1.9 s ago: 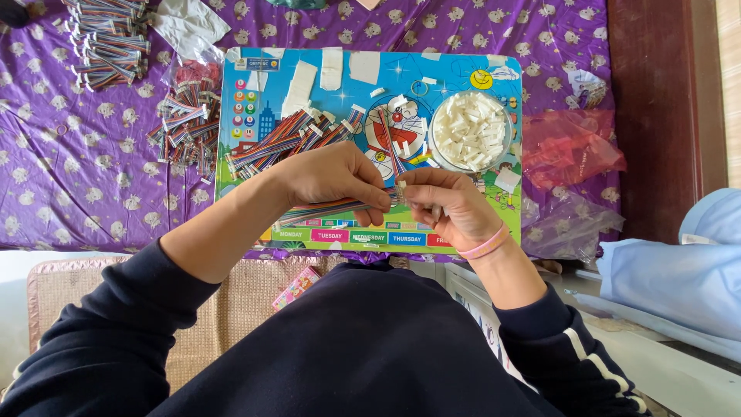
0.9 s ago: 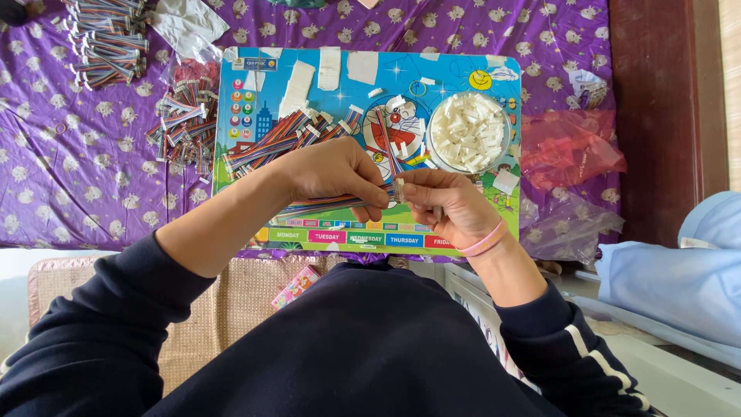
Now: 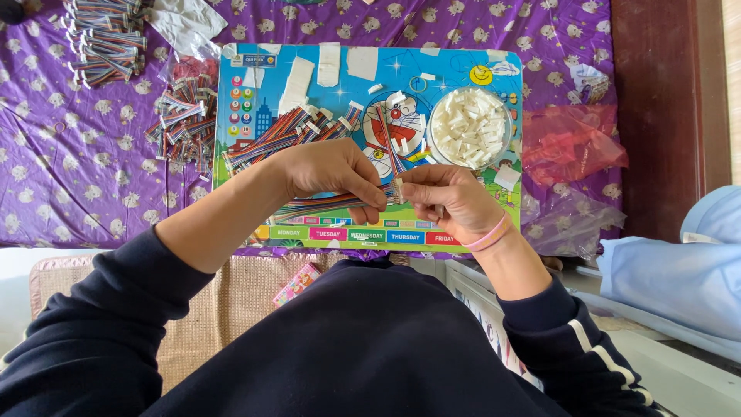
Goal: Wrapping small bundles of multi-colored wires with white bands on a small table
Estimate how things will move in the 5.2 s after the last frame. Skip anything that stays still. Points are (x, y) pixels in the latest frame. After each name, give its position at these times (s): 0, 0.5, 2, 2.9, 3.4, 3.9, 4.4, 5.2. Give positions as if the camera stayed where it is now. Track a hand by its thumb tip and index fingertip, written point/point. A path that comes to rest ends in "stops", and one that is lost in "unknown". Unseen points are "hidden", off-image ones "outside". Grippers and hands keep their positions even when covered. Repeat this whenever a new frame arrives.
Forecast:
multi-colored wire bundle: (331, 204) (328, 202) (334, 202) (363, 162) (350, 159) (374, 161) (365, 169) (311, 155)
small white connector: (399, 188) (397, 187) (395, 187) (399, 167) (401, 163) (402, 163) (396, 171) hidden
left hand: (383, 204)/(388, 205) (383, 203)/(388, 203) (390, 192)/(394, 205) (381, 169)/(373, 187) (384, 160)/(381, 156) (380, 168)/(374, 169) (382, 170)/(373, 178) (335, 140)/(328, 127)
right hand: (403, 192)/(398, 182) (399, 191)/(395, 184) (399, 187)/(397, 182) (401, 165)/(400, 161) (401, 162)/(400, 159) (408, 163)/(404, 161) (398, 169)/(396, 164) (386, 179)/(408, 178)

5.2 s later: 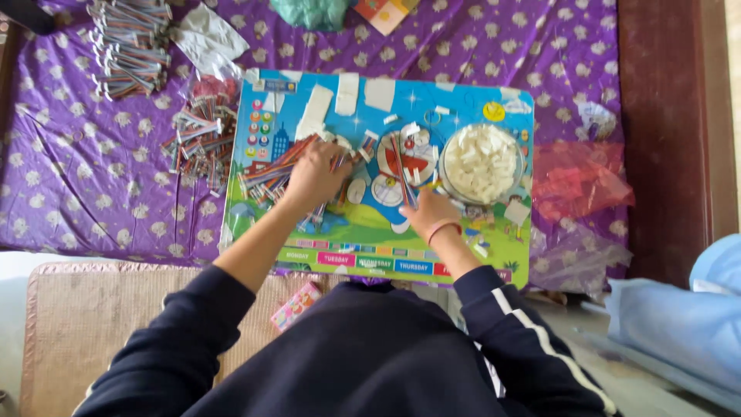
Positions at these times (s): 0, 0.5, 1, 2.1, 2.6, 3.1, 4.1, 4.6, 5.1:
multi-colored wire bundle: (402, 173) (409, 171) (408, 180) (411, 131) (414, 141) (402, 213) (383, 216) (377, 213) (372, 208)
left hand: (350, 168)/(344, 154) (400, 198)/(396, 194) (403, 207)/(396, 209) (424, 146)/(430, 149) (423, 139)/(430, 144) (439, 167)/(440, 171) (422, 175)/(427, 179) (421, 172)/(425, 176) (417, 172)/(421, 175)
right hand: (398, 208)/(419, 207) (402, 208)/(412, 208) (409, 208)/(412, 211) (415, 178)/(421, 184) (414, 194)/(418, 197) (433, 146)/(430, 156) (419, 146)/(426, 182) (420, 146)/(422, 166) (419, 147)/(419, 162)

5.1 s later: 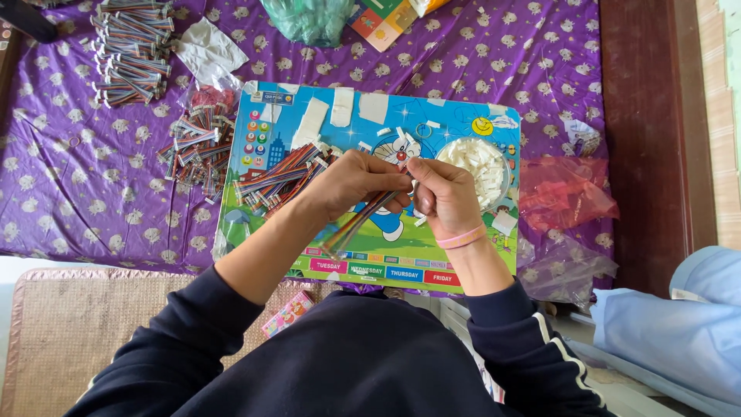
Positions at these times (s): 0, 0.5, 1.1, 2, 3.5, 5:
multi-colored wire bundle: (364, 215) (352, 218) (349, 217) (341, 220) (337, 223) (382, 216)
small white connector: hidden (407, 189) (401, 191) (405, 204) (401, 205) (408, 208)
left hand: (407, 183)/(411, 186) (397, 198)/(403, 202) (392, 198)/(396, 202) (385, 221)/(390, 224) (390, 216)/(390, 223) (399, 206)/(401, 220)
right hand: (410, 159)/(409, 173) (419, 188)/(411, 176) (400, 197)/(396, 186) (412, 206)/(405, 199) (400, 209)/(400, 203) (407, 211)/(406, 205)

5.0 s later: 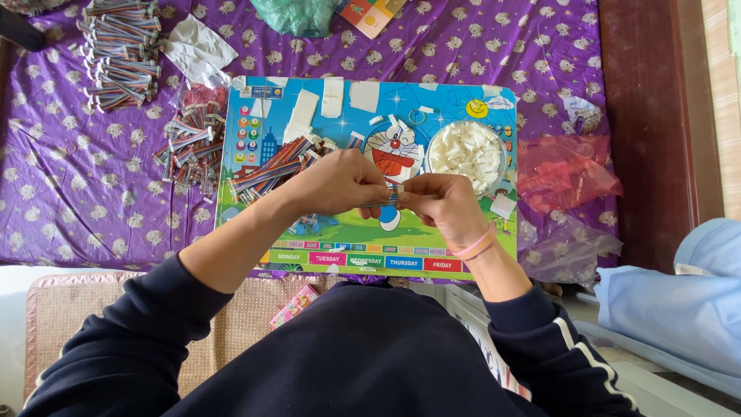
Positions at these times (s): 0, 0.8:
multi-colored wire bundle: (373, 205) (377, 188)
left hand: (388, 193)/(392, 207) (382, 189)/(368, 203)

